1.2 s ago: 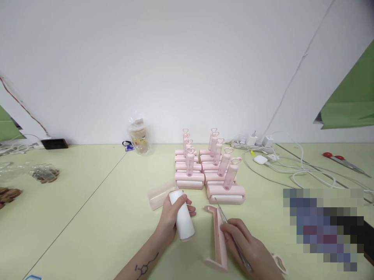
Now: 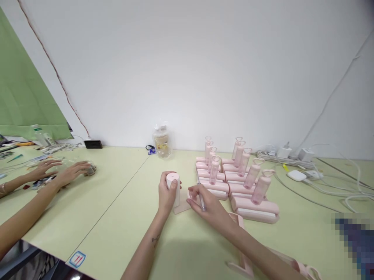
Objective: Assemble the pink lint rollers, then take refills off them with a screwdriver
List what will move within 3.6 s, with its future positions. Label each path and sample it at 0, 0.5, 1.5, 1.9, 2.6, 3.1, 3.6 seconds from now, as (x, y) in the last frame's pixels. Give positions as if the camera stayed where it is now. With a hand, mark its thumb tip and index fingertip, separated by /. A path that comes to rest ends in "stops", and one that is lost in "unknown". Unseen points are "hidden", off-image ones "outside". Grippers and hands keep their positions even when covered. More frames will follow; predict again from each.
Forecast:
clear-handled screwdriver: (201, 199) (247, 217) outside (350, 269) (290, 243) (307, 245) (307, 245)
white refill roll: (174, 189) (187, 181) (195, 193) (188, 193) stops
pink lint roller frame: (243, 241) (243, 241) (243, 241) (246, 242) (224, 229) outside (191, 217)
clear roller handle tube: (279, 259) (279, 259) (279, 259) (279, 256) (256, 238) hidden hidden
pink heart-loop handle cap: (310, 272) (310, 272) (310, 272) (315, 273) (291, 249) hidden hidden
left hand: (176, 177)/(175, 175) (191, 184)/(187, 178) (195, 202)/(192, 185) (247, 245)/(235, 221) (231, 221)/(228, 224) outside (185, 227)/(188, 220)
right hand: (192, 202)/(194, 201) (226, 224)/(221, 223) (320, 262)/(321, 258) (305, 279)/(309, 279) (296, 256)/(279, 237) unknown

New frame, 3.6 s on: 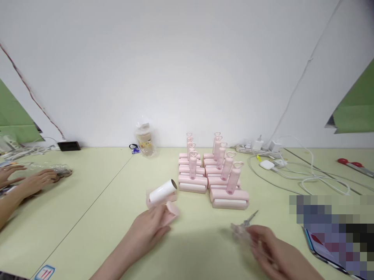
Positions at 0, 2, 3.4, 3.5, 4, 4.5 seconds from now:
white refill roll: (162, 192) (162, 192) (160, 169) (160, 169) (162, 165) (161, 166)
pink lint roller frame: (169, 213) (166, 197) (163, 181) (163, 180) (166, 176) (163, 177)
translucent pink roller cover: (160, 201) (160, 201) (160, 176) (160, 175) (164, 171) (162, 172)
clear roller handle tube: hidden (143, 227) (161, 188) (161, 187) (165, 182) (161, 185)
pink lint roller frame: (230, 195) (230, 195) (230, 195) (230, 195) (230, 194) (213, 229)
white refill roll: (230, 203) (230, 203) (230, 203) (230, 203) (229, 203) (201, 222)
translucent pink roller cover: (230, 207) (230, 207) (230, 207) (230, 207) (229, 208) (196, 242)
clear roller handle tube: (233, 181) (233, 181) (233, 181) (233, 181) (234, 181) (241, 215)
pink heart-loop handle cap: (238, 166) (238, 166) (238, 166) (238, 166) (237, 167) (275, 207)
left hand: (163, 224)/(167, 217) (151, 231)/(153, 225) (162, 188)/(156, 168) (162, 187)/(156, 167) (169, 180)/(157, 168) (201, 205)/(204, 199)

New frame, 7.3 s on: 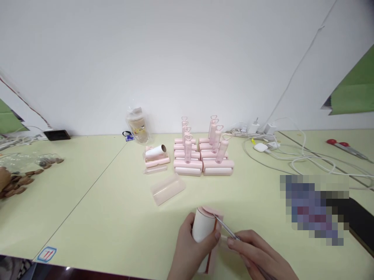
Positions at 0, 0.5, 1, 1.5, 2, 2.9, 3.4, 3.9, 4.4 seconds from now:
clear-handled screwdriver: hidden (238, 227) (242, 203) (241, 187) (245, 190) (241, 191) (180, 159) (182, 147) (250, 197)
pink lint roller frame: (215, 240) (219, 214) (220, 219) (221, 207) stops
white refill roll: (202, 230) (204, 211) (204, 221) (176, 187) (105, 174) (155, 179) (168, 174) (165, 175) (166, 184)
clear roller handle tube: (229, 246) (236, 219) (234, 217) (234, 212) stops
pink heart-loop handle cap: hidden (271, 224) (276, 216) (274, 221) (274, 220) (276, 220) (276, 220) hidden hidden
left hand: (218, 231)/(211, 224) (215, 201)/(209, 198) (204, 201)/(201, 205) (181, 174)/(176, 177) (111, 166)/(109, 166) (167, 175)/(165, 169) (178, 180)/(168, 164) (172, 178)/(171, 164) (168, 189)/(168, 174)

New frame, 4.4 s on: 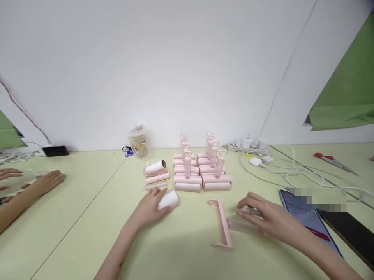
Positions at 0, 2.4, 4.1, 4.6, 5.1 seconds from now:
clear-handled screwdriver: (250, 212) (236, 208) stops
pink lint roller frame: (223, 224) (194, 215) (192, 210) stops
white refill roll: (167, 201) (157, 200) stops
clear roller handle tube: (243, 226) (259, 213) (179, 227) (178, 228) (171, 227)
pink heart-loop handle cap: hidden hidden (235, 218) (189, 192) (151, 189)
left hand: (169, 206)/(168, 190) (198, 225)/(200, 217) (182, 232)/(182, 230) (183, 229)/(183, 224) (177, 228)/(178, 223)
right hand: (240, 210)/(242, 212) (257, 213)/(247, 208) (241, 230)/(242, 234) (192, 192)/(189, 188) (153, 190)/(150, 190)

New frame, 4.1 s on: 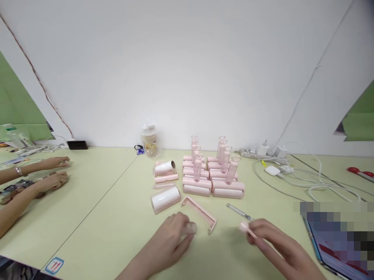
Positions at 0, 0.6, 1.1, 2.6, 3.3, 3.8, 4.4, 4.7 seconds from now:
pink lint roller frame: (200, 212) (200, 212) (200, 212) (159, 186) (166, 187) stops
white refill roll: (166, 198) (166, 198) (166, 198) (167, 171) stops
translucent pink roller cover: (167, 206) (167, 206) (167, 206) (164, 176) (167, 176) stops
clear roller handle tube: (188, 229) (186, 230) (180, 227) (159, 181) (164, 181) stops
pink heart-loop handle cap: (247, 229) (198, 195) (161, 188) hidden hidden hidden hidden hidden
pink lint roller frame with handle: (197, 182) (197, 182) (197, 182) (197, 182) (199, 187) (218, 227) (215, 271) (212, 240)
white refill roll: (196, 190) (196, 190) (196, 190) (196, 190) (202, 195) (218, 239) (215, 253) (200, 231)
translucent pink roller cover: (196, 194) (196, 194) (196, 194) (196, 194) (200, 198) (215, 245) (202, 205) (202, 205)
left hand: (189, 235)/(189, 233) (189, 232)/(190, 227) (183, 230)/(185, 225) (156, 170)/(157, 168) (193, 196)/(193, 187) (215, 250)/(207, 215) (208, 215)/(221, 249) (211, 230)/(214, 220)
right hand: (254, 243)/(254, 247) (201, 196)/(198, 191) (161, 189)/(159, 189) unknown

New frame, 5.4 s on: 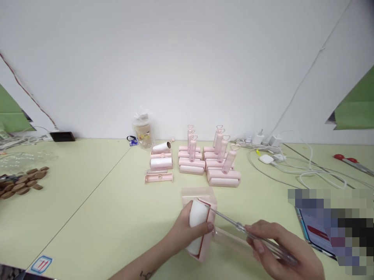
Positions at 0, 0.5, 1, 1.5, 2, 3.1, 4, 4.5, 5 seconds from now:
clear-handled screwdriver: (248, 232) (251, 235) (243, 240) (235, 237) (229, 197) (223, 190) (257, 210) (231, 183) (227, 188)
pink lint roller frame with handle: (208, 232) (209, 234) (209, 238) (210, 227) (217, 190) (213, 186) (242, 205) (240, 215) (240, 215)
white refill roll: (198, 226) (198, 227) (200, 230) (198, 222) (205, 185) (194, 173) (194, 183) (204, 186) (203, 190)
left hand: (212, 225)/(207, 211) (213, 227)/(208, 214) (213, 230)/(203, 203) (209, 210)/(197, 199) (217, 179)/(209, 167) (203, 165)/(197, 158) (193, 176)/(197, 171) (210, 189)/(211, 177) (207, 199)/(211, 187)
right hand: (253, 238)/(248, 235) (253, 240)/(245, 235) (228, 232)/(215, 226) (219, 227)/(212, 222) (223, 192)/(214, 187) (221, 180)/(213, 177) (250, 207)/(242, 200) (214, 187)/(208, 172) (214, 195)/(205, 185)

